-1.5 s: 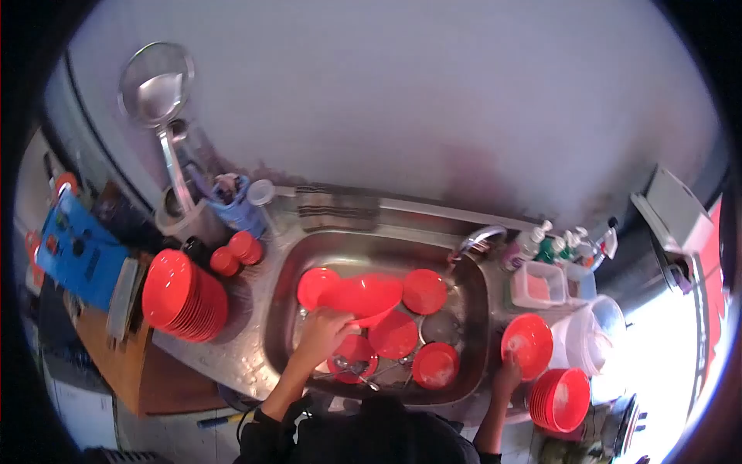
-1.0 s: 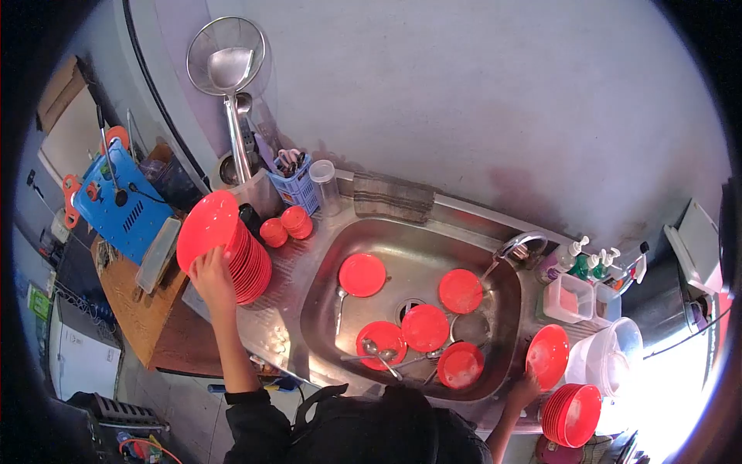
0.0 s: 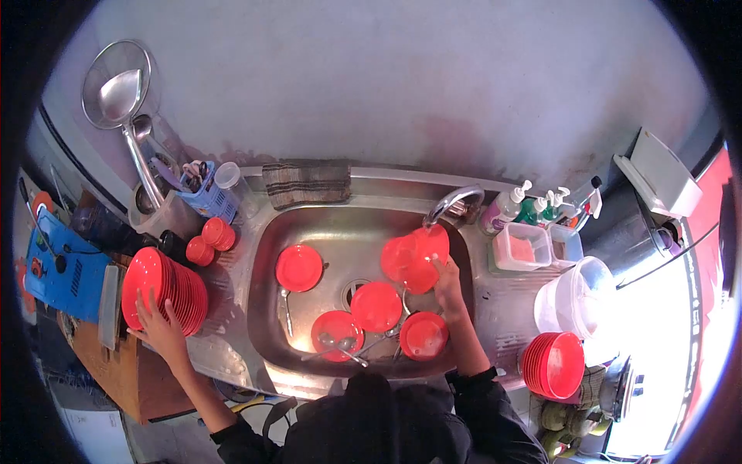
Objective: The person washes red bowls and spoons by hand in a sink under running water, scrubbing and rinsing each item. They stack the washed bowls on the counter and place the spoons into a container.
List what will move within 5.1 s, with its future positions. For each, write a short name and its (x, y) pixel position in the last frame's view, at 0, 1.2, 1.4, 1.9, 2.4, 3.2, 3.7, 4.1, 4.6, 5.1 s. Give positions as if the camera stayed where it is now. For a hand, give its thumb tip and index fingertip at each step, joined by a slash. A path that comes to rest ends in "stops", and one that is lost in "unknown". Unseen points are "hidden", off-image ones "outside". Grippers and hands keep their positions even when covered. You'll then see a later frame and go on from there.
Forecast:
wide red bowl: (424, 258) (422, 240) (408, 231) (413, 240) (413, 244) (407, 259) (409, 254) (424, 245) stops
left hand: (163, 302)/(148, 289) (404, 252)/(406, 248) (395, 243)/(394, 235) (427, 287)/(431, 263) (390, 248)/(371, 229) (350, 254)/(363, 257) (359, 259)/(373, 263) (360, 262)/(376, 266) (364, 270)/(381, 271) (361, 269)/(377, 269)
right hand: (437, 256)/(429, 245) (451, 250)/(447, 242) (429, 252)/(438, 237) (441, 256)/(420, 247) (429, 267)/(429, 255) (434, 264)/(430, 254) (433, 267)/(432, 257) (446, 264)/(445, 253) (442, 269)/(445, 258) (440, 267)/(442, 255)

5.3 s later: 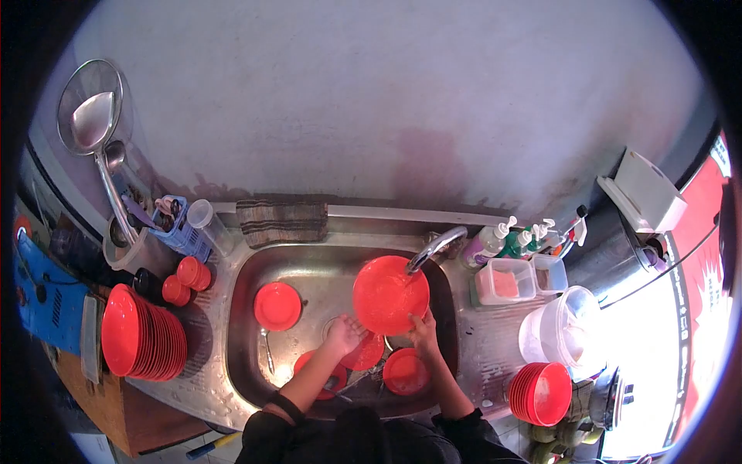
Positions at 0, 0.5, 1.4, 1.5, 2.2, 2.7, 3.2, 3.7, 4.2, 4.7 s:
wide red bowl: (391, 295) (387, 324) (403, 301) (395, 300) (351, 313) (285, 342) (112, 332) (118, 332) stops
stack of deep red bowls: (539, 393) (539, 393) (539, 393) (539, 393) (541, 390) (540, 388) (530, 383) (518, 360) (522, 344) (515, 349)
left hand: (350, 311)/(367, 308) (349, 306)/(363, 302) (395, 320)/(392, 314) (386, 304)/(387, 295) (342, 323)/(339, 311) (284, 365)/(276, 349) (133, 374)/(125, 366) (130, 371)/(119, 355) (201, 342)/(184, 327) (326, 360)/(323, 344)
right hand: (410, 313)/(416, 297) (418, 333)/(404, 321) (467, 397)/(463, 386) (483, 406)/(481, 395) (522, 410)/(530, 402) (521, 405)/(531, 394) (507, 400)/(516, 390) (496, 381)/(503, 371) (498, 358)/(504, 354) (507, 362)/(508, 359)

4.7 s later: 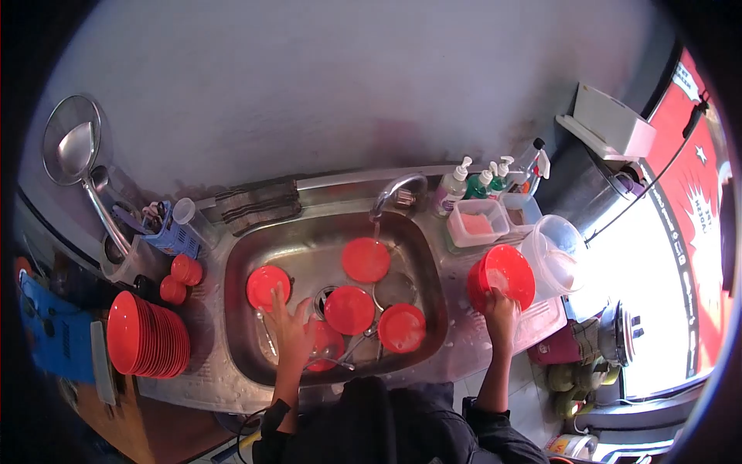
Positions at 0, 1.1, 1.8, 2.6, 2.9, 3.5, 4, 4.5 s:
deep red bowl: (508, 276) (375, 239) (371, 246) (375, 250) (379, 249) (375, 234) (377, 242) (380, 245)
left hand: (312, 315)/(306, 300) (319, 330)/(317, 317) unknown
right hand: (490, 294)/(491, 293) (409, 237)/(395, 229) (406, 234)/(383, 229) (412, 233)/(390, 230) (405, 234)/(383, 238) (393, 251)/(400, 232) (397, 261)/(399, 241) (401, 262)/(404, 241)

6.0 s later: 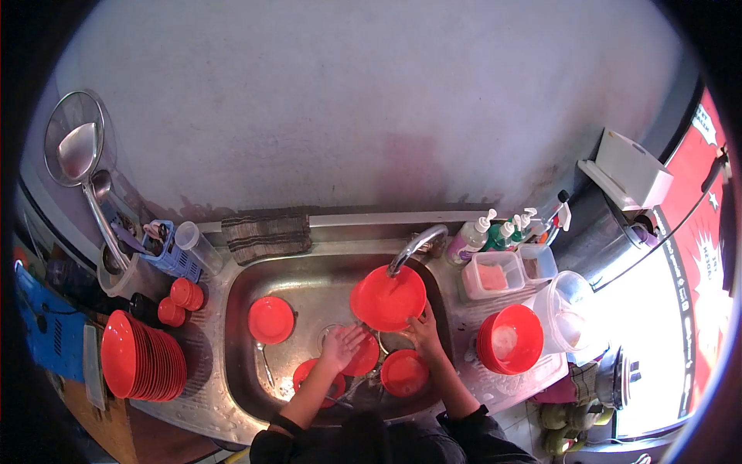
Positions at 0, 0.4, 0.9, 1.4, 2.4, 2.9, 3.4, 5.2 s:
deep red bowl: (391, 297) (384, 290) (374, 301) (380, 321) (373, 303) (389, 290) hidden (362, 404)
left hand: (338, 326)/(356, 325) (339, 328)/(355, 326) (342, 327)/(356, 325) (344, 311)/(364, 309) (337, 293)/(351, 290) (380, 272)/(374, 260) (455, 291)/(449, 272) (315, 395)/(314, 365)
right hand: (408, 317)/(421, 294) (405, 308)/(409, 292) (398, 318)/(398, 301) (412, 347)/(397, 333) (482, 343)/(485, 344) (480, 355)/(485, 359) (478, 348)/(483, 353) (379, 332)/(369, 335)

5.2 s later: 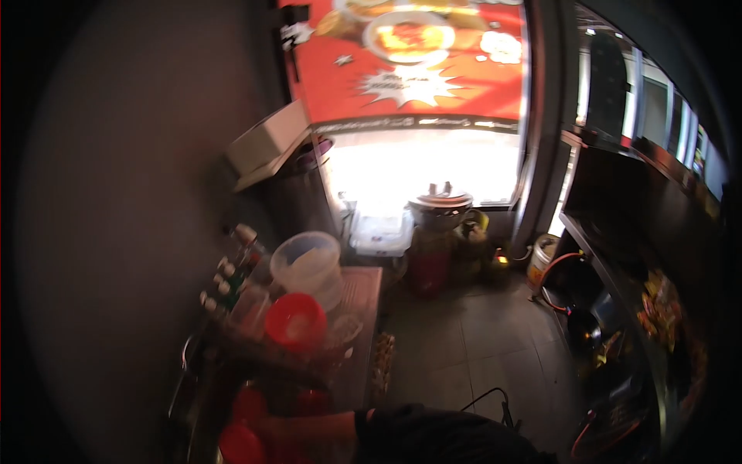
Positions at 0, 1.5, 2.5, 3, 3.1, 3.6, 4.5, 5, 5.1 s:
deep red bowl: (240, 444) outside hidden hidden hidden hidden hidden hidden hidden
deep red bowl: (294, 320) (294, 317) (291, 315) (290, 314) (284, 313) (242, 384) (232, 391) (235, 395) (230, 397)
left hand: outside/(231, 462) outside unknown
right hand: (248, 415)/(250, 422) (306, 340)/(305, 333) unknown

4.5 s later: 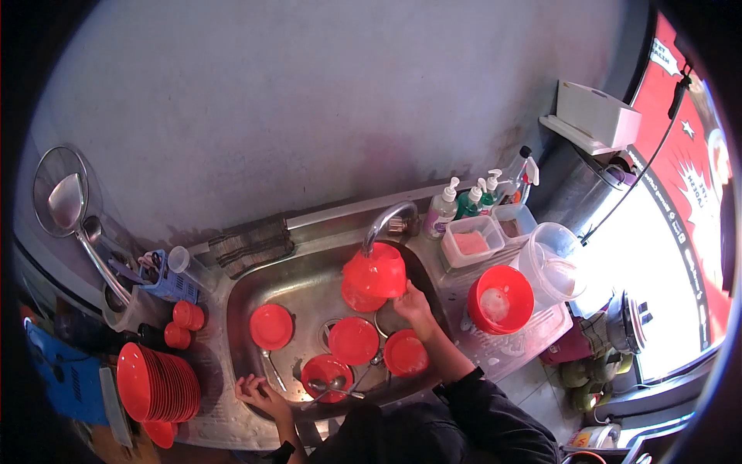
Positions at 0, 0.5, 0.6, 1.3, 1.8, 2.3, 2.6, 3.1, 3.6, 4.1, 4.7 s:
deep red bowl: (376, 273) (378, 285) (373, 285) (373, 284) (376, 280) (371, 273) (356, 280) (373, 273) (359, 285) (373, 279) (370, 330)
left hand: (261, 384)/(262, 381) (266, 381)/(268, 380) (268, 381)/(270, 380) (277, 380)/(280, 378) (284, 378)/(288, 376) (288, 378)/(293, 375) (291, 379)/(295, 377) (292, 378)/(296, 377) (288, 381)/(294, 379) (301, 381)/(303, 377) (331, 351)/(340, 346)
right hand: (410, 278)/(402, 274) (406, 274)/(393, 270) (393, 275)/(384, 268) (386, 311)/(374, 304) (393, 309)/(381, 304) (387, 305)/(376, 298) (375, 295)/(369, 285) (404, 275)/(398, 268) (386, 315)/(375, 307) (394, 309)/(384, 302) (407, 326)/(397, 317)

